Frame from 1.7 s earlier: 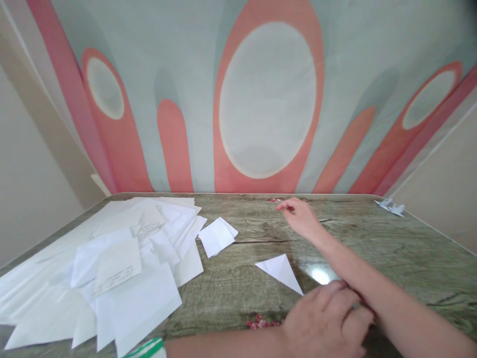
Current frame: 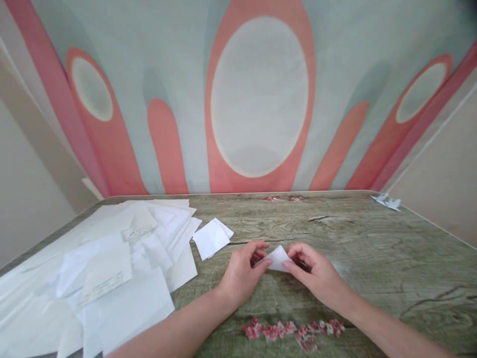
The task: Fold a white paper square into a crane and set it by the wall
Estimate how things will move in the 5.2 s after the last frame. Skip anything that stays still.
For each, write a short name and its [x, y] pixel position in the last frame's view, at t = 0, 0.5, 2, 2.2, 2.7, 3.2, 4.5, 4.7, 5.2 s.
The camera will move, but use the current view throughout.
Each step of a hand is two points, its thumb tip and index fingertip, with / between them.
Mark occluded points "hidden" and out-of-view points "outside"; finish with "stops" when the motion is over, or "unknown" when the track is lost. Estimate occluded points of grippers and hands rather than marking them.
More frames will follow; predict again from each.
left hand: [270, 263]/[269, 248] [273, 264]/[273, 250] [275, 271]/[277, 264] [269, 265]/[271, 250] [267, 263]/[271, 265] [263, 260]/[269, 263] [282, 278]/[282, 255] [281, 277]/[280, 256] [279, 275]/[277, 259]
right hand: [286, 264]/[289, 261] [290, 256]/[292, 267] [292, 259]/[290, 268] [291, 261]/[289, 268] [296, 271]/[287, 268] [300, 272]/[293, 270] [288, 266]/[291, 255] [290, 265]/[291, 255] [296, 260]/[289, 255]

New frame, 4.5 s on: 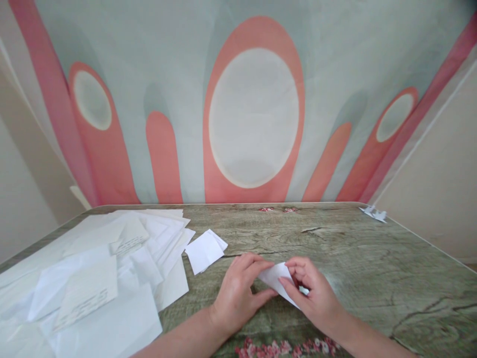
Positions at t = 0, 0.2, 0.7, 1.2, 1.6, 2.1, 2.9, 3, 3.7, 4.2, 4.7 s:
white folded paper: [279, 278] [280, 278] [280, 280] [277, 279] [276, 278] [274, 278] [273, 275] stops
left hand: [278, 293]/[277, 268] [276, 292]/[275, 269] [274, 289]/[272, 272] [271, 291]/[275, 269] [266, 296]/[273, 295] [264, 291]/[270, 293] [262, 275]/[266, 280] [261, 274]/[264, 277] [305, 357]/[280, 286] [302, 349]/[278, 285] [302, 351]/[279, 284]
right hand: [283, 280]/[286, 268] [285, 279]/[286, 268] [291, 273]/[284, 268] [286, 274]/[282, 274] [289, 270]/[279, 268] [298, 291]/[275, 285] [284, 279]/[283, 291] [283, 275]/[284, 287] [280, 270]/[286, 280] [281, 270]/[279, 270] [283, 268]/[280, 271]

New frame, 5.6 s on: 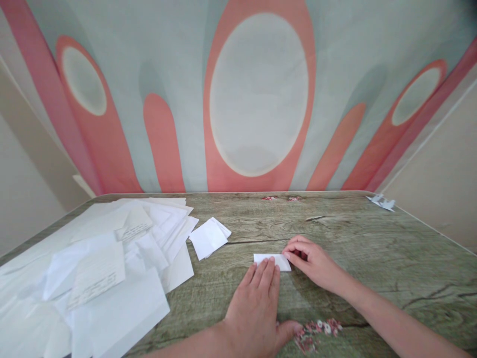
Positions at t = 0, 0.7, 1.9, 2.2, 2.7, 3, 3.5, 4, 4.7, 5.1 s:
white folded paper: [272, 262] [272, 262] [272, 262] [269, 257] stops
left hand: [305, 330]/[281, 270] [304, 331]/[281, 270] [286, 304]/[275, 269] [282, 296]/[272, 263] [280, 288]/[270, 258] [280, 291]/[269, 259] [280, 294]/[268, 259] [284, 302]/[271, 258] [269, 294]/[256, 261] [269, 296]/[253, 262]
right hand: [286, 253]/[284, 259] [287, 255]/[285, 259] [288, 255]/[282, 254] [289, 270]/[271, 268] [282, 272]/[269, 264] [282, 271]/[270, 264] [304, 259]/[290, 261] [285, 273]/[270, 263] [285, 270]/[273, 262] [292, 263]/[281, 263]

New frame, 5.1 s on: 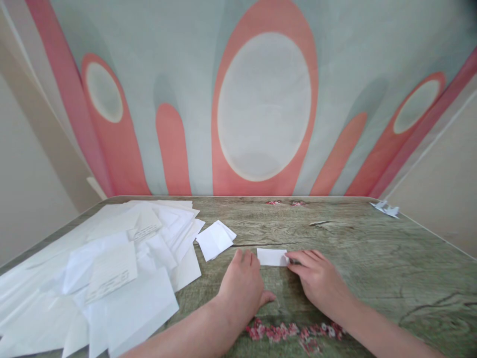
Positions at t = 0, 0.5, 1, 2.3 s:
white folded paper: [272, 258] [271, 255] [270, 259] [278, 268]
left hand: [274, 297]/[259, 264] [267, 277]/[259, 271] [267, 270]/[266, 248] [269, 271]/[276, 262]
right hand: [297, 266]/[285, 266] [287, 267]/[284, 242] [290, 267]/[282, 245] [294, 265]/[282, 265]

